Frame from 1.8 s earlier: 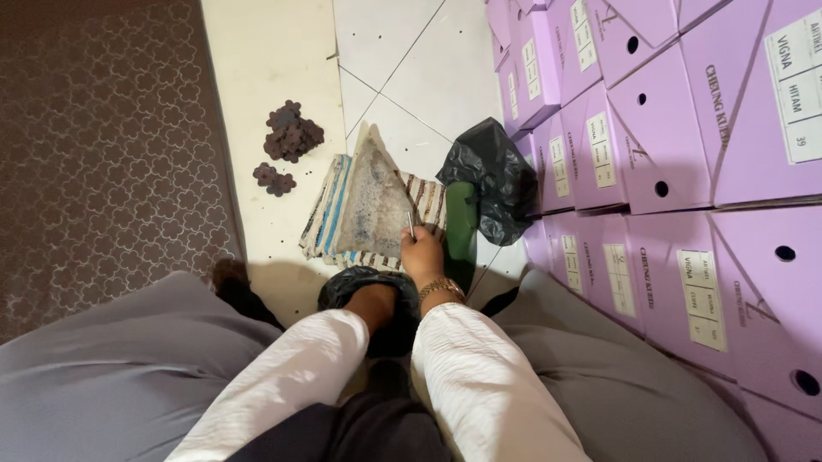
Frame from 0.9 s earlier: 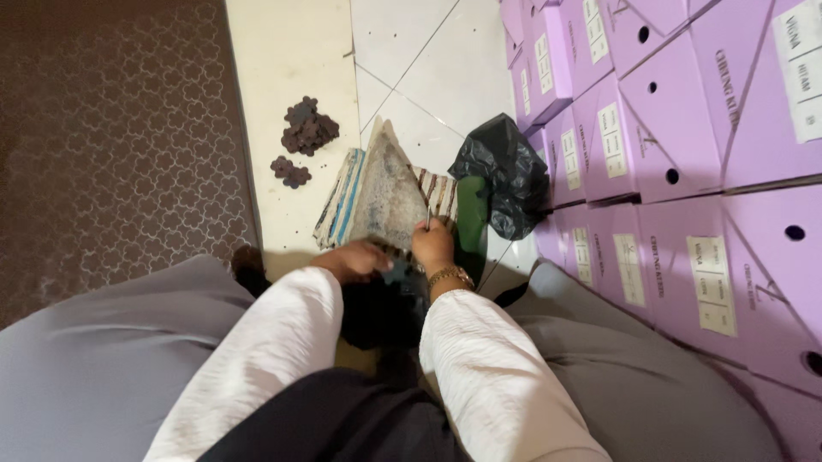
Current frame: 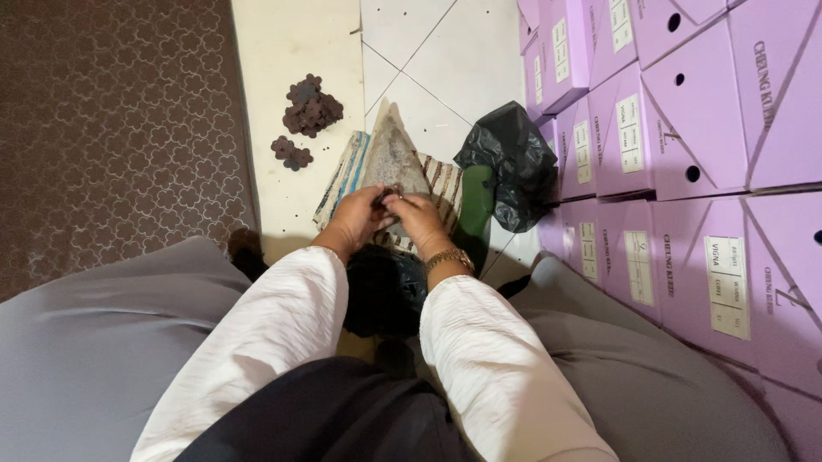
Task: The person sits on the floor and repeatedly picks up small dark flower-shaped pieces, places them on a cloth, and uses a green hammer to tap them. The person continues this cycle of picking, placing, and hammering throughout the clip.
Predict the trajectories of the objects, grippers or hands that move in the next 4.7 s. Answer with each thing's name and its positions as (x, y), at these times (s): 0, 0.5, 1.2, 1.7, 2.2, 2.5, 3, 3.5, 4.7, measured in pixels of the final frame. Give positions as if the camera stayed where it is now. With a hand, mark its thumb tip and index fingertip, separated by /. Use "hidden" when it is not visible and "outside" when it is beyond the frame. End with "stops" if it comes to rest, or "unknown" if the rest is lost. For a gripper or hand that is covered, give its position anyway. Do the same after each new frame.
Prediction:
thin metal hole punch: (409, 197) (409, 187) (426, 190) (428, 190) (423, 187) (422, 183) (422, 185) (419, 170) (405, 171)
dark flower-shaped piece: (387, 199) (388, 193) (406, 191) (403, 183) (396, 181) (393, 181) (383, 176) (381, 169) (376, 168)
left hand: (377, 185)/(392, 189) (379, 195)/(388, 188) (385, 248)/(389, 249) (393, 249)/(388, 252) (383, 188)/(385, 183) (381, 187)/(386, 180) (380, 179)/(380, 176) (377, 177)/(370, 155) (370, 179)/(365, 159)
right hand: (391, 203)/(386, 202) (385, 197)/(391, 185) (408, 193)/(412, 191) (407, 190)/(411, 185) (400, 188)/(406, 185) (399, 187)/(403, 184) (415, 190)/(423, 174) (412, 174)/(414, 168) (390, 173)/(389, 167)

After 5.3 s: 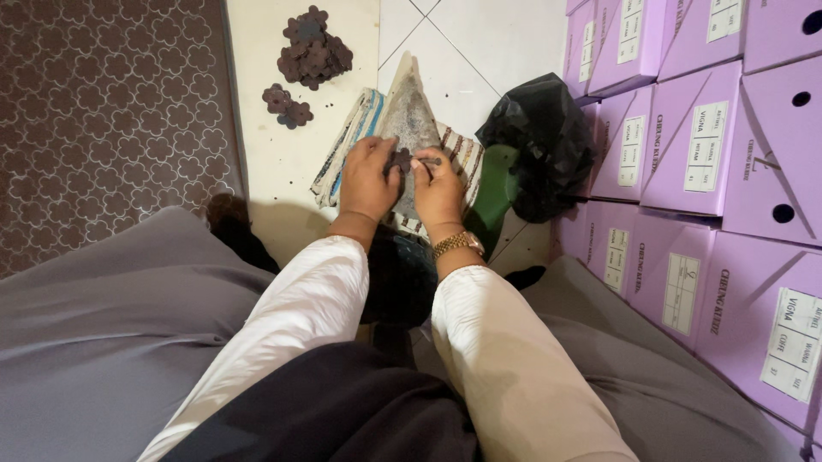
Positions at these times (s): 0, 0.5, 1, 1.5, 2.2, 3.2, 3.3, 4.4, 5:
green plastic shoe-shaped hammer: (497, 187) (497, 187) (497, 187) (497, 187) (497, 187) (497, 187) (497, 187) (524, 184) (469, 134)
thin metal hole punch: (428, 160) (437, 159) (425, 161) (425, 160) (423, 155) stops
left hand: (393, 170)/(395, 144) (397, 160)/(397, 154) (391, 159)/(395, 148) (391, 165)/(392, 139) (398, 172)/(391, 132) (407, 159)/(409, 144) (408, 159)/(410, 147) stops
right hand: (415, 165)/(418, 156) (423, 163)/(427, 156) (417, 164)/(418, 157) (416, 164)/(419, 155) (414, 160)/(420, 154) (418, 166)/(430, 154) (440, 167)/(463, 153) (482, 202)/(505, 209) (411, 196)/(453, 153)

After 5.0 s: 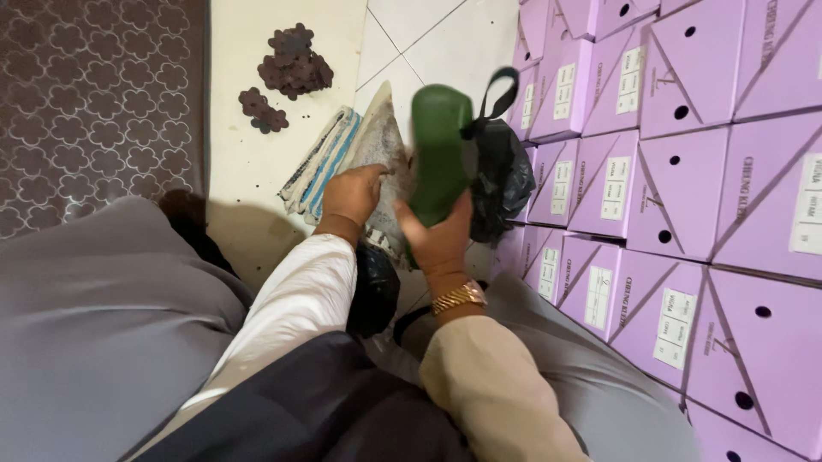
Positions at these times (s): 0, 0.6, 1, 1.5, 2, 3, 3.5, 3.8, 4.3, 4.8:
green plastic shoe-shaped hammer: (439, 160) (415, 182) (434, 171) (436, 154) (422, 170) (415, 192) (408, 184) (439, 196) (463, 227) (470, 223)
thin metal hole punch: (387, 172) (391, 172) (393, 171) (388, 175) (390, 177) hidden hidden (393, 178) (388, 183) (396, 186)
left hand: (377, 178)/(382, 171) (388, 176)/(390, 171) (386, 178)/(389, 173) (383, 181)/(386, 176) (386, 182)/(387, 179) (385, 185)/(387, 181) (386, 185)/(386, 182) (389, 184)/(389, 182) (385, 187)/(386, 182) (380, 195)/(387, 183)
right hand: (398, 205)/(434, 173) (393, 222)/(424, 197) (397, 212)/(437, 181) (398, 203)/(438, 177) (397, 213)/(449, 180) (398, 231)/(423, 203) (396, 221)/(431, 182) (410, 224)/(443, 207) (437, 233)/(460, 238) (397, 206)/(411, 175)

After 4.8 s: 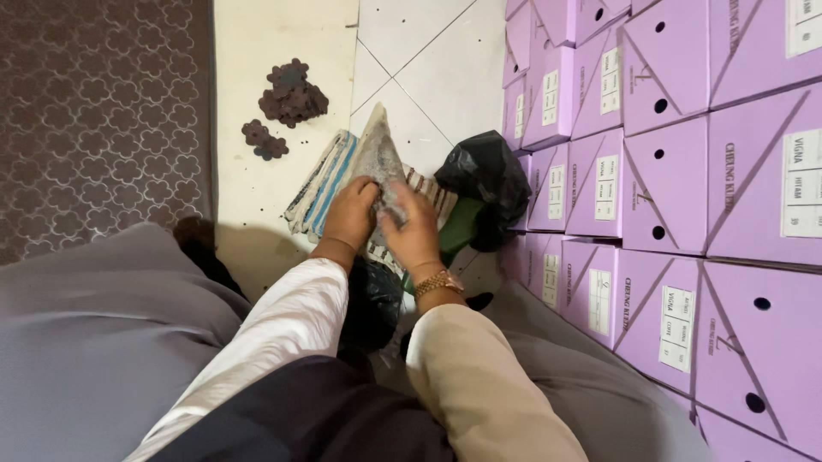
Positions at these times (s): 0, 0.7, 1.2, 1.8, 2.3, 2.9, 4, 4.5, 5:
thin metal hole punch: (383, 194) (393, 197) (402, 192) (407, 191) (394, 187) (416, 227) (404, 222) (403, 220) (415, 234)
dark flower-shaped piece: hidden (372, 175) (383, 175) (384, 172) (365, 164) (326, 174) hidden hidden hidden
left hand: (371, 205)/(376, 193) (378, 182)/(369, 174) (387, 182)/(381, 172) (387, 179)/(378, 168) (366, 161)/(355, 152) (326, 166)/(333, 164) (369, 308)/(371, 300) (364, 319)/(363, 315) (339, 212)/(331, 206)
right hand: (384, 214)/(396, 182) (395, 207)/(399, 201) (409, 207)/(414, 202) (406, 192)/(407, 193) (407, 190)/(397, 209) (416, 215)/(405, 222) (394, 228)/(393, 231) (394, 229)/(395, 231) (407, 237)/(412, 237)

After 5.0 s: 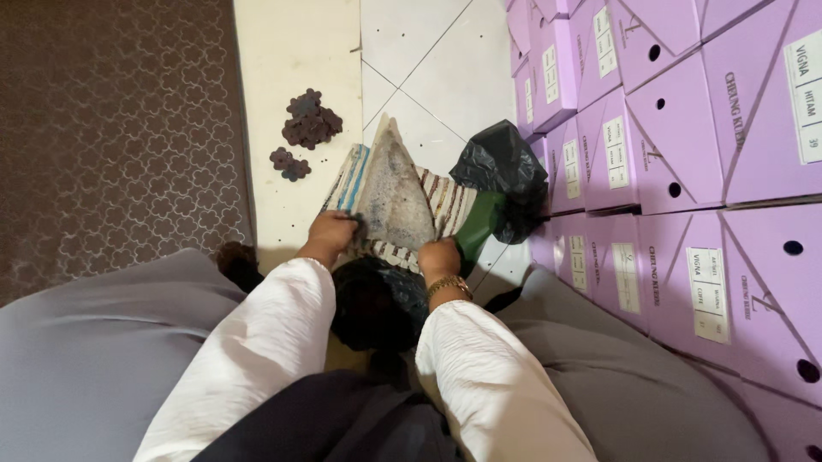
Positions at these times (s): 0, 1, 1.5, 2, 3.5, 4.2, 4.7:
thin metal hole punch: (437, 235) (442, 225) (428, 203) (429, 209) (403, 200) (402, 202) (397, 195)
dark flower-shaped piece: (355, 218) (345, 234) (380, 194) (367, 200) (379, 193) stops
left hand: (358, 220)/(352, 216) (346, 234)/(339, 228) (378, 197)/(377, 190) (355, 208)/(360, 193) (375, 206)/(370, 191) stops
right hand: (427, 239)/(435, 238) (436, 219)/(438, 219) (423, 207)/(428, 208) (421, 212)/(425, 203) (402, 202)/(401, 197) (396, 204)/(394, 197) (391, 195)/(391, 190)

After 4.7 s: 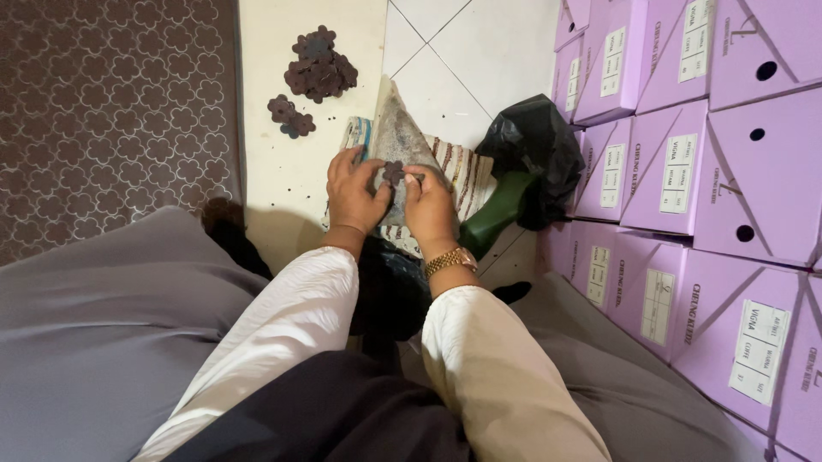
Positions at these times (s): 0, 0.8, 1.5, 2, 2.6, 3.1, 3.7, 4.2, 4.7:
green plastic shoe-shaped hammer: (496, 213) (496, 213) (496, 213) (496, 213) (496, 213) (496, 213) (499, 211) (511, 209) (459, 164)
thin metal hole punch: (415, 176) (413, 173) (398, 171) (408, 165) (405, 164) (402, 167) (407, 165) stops
left hand: (385, 186)/(381, 165) (369, 184)/(358, 156) (398, 178)/(399, 153) (388, 183)/(379, 148) (381, 174)/(381, 151) (398, 173)/(400, 158) (405, 171)/(404, 164) stops
right hand: (408, 176)/(408, 169) (404, 174)/(406, 169) (400, 179)/(397, 170) (406, 170)/(404, 162) (404, 172)/(402, 165) (401, 173)/(401, 165) (467, 219)/(506, 231) (483, 216)/(499, 231) (431, 214)/(451, 181)

